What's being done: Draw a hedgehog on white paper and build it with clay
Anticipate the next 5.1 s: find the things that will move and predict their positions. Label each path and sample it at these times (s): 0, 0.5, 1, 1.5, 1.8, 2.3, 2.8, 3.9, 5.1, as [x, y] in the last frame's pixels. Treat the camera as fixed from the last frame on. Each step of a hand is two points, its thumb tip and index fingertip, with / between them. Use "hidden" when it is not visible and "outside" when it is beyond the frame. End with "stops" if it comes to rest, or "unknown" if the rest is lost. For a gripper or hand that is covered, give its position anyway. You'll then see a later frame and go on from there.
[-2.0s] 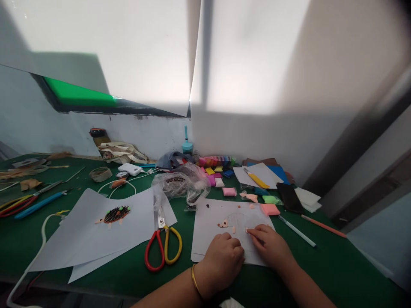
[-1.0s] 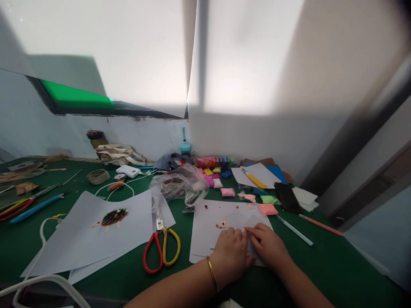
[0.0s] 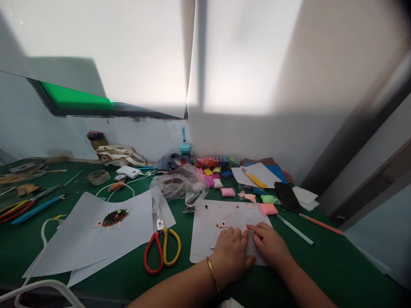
left hand: [257, 259]/[248, 232] [258, 258]/[247, 230] [259, 258]/[249, 231] [256, 258]/[245, 234] [256, 258]/[246, 236] [253, 260]/[246, 242] [244, 255]/[238, 250] [237, 250]/[232, 229] [218, 208]/[219, 208]

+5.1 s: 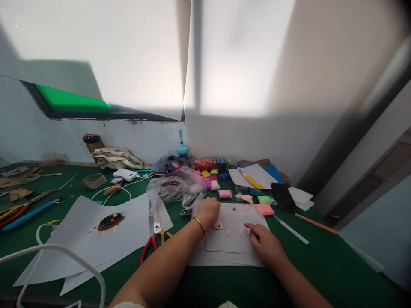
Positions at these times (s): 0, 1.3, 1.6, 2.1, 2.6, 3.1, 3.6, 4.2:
left hand: [215, 210]/[216, 210] [231, 235]/[227, 221] [229, 234]/[229, 225] [233, 235]/[232, 243] [232, 235]/[232, 244] [228, 232]/[228, 245] [226, 231]/[229, 242] [228, 233]/[227, 238]
right hand: [252, 232]/[244, 225] [232, 240]/[231, 242] [233, 238]/[232, 244] [233, 239]/[231, 241] [233, 239]/[233, 244] [239, 237]/[233, 235] stops

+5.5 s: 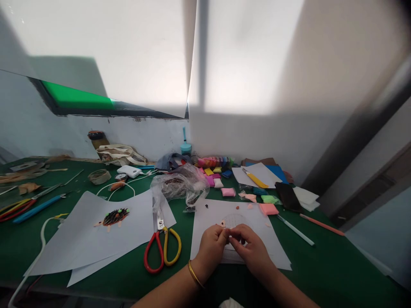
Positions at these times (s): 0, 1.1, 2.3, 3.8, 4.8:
tiny dark brown clay piece: [229, 232] [227, 241] [228, 234] [231, 234] hidden
left hand: [229, 229]/[229, 241] [227, 247]/[224, 241] [223, 233]/[225, 237] [227, 241]/[227, 239] [231, 232]/[229, 233]
right hand: [230, 238]/[227, 237] [248, 234]/[243, 234] [233, 239]/[226, 235] [240, 234]/[237, 236] [251, 231]/[249, 234]

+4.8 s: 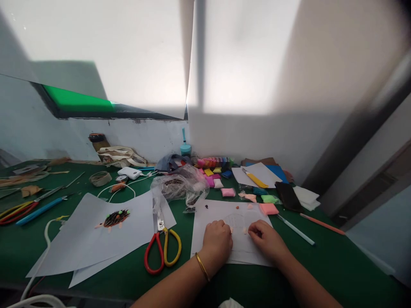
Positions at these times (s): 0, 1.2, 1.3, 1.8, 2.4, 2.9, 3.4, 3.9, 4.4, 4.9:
left hand: [230, 232]/[229, 233] [232, 249]/[235, 247] [234, 250]/[236, 246] [231, 250]/[233, 241] [230, 235]/[230, 235] [227, 231]/[226, 230] [226, 230]/[226, 231] [224, 237]/[229, 238] [224, 239]/[230, 240] [225, 240]/[230, 239]
right hand: [251, 231]/[249, 234] [242, 236]/[236, 237] [242, 236]/[236, 237] [243, 237]/[237, 238] [240, 231]/[236, 234] [238, 235]/[233, 236] [239, 234]/[233, 236] [238, 236]/[229, 231] stops

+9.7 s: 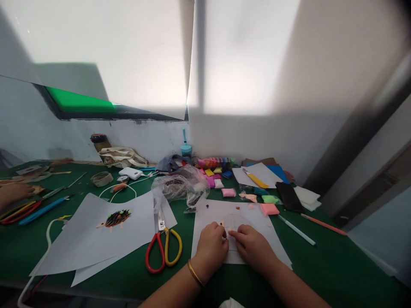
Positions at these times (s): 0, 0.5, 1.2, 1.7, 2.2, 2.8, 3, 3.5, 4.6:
left hand: [224, 239]/[226, 238] [225, 236]/[226, 239] [228, 234]/[232, 232] [228, 230]/[227, 237] [227, 228]/[227, 236] [226, 227]/[228, 237] [226, 226]/[228, 237] [223, 226]/[225, 235] [224, 241]/[225, 245]
right hand: [237, 239]/[228, 234] [240, 234]/[231, 227] [242, 233]/[232, 225] [241, 232]/[232, 225] [242, 232]/[233, 225] [236, 235]/[229, 230] [232, 234]/[227, 232] [234, 231]/[231, 234] [233, 232]/[231, 236]

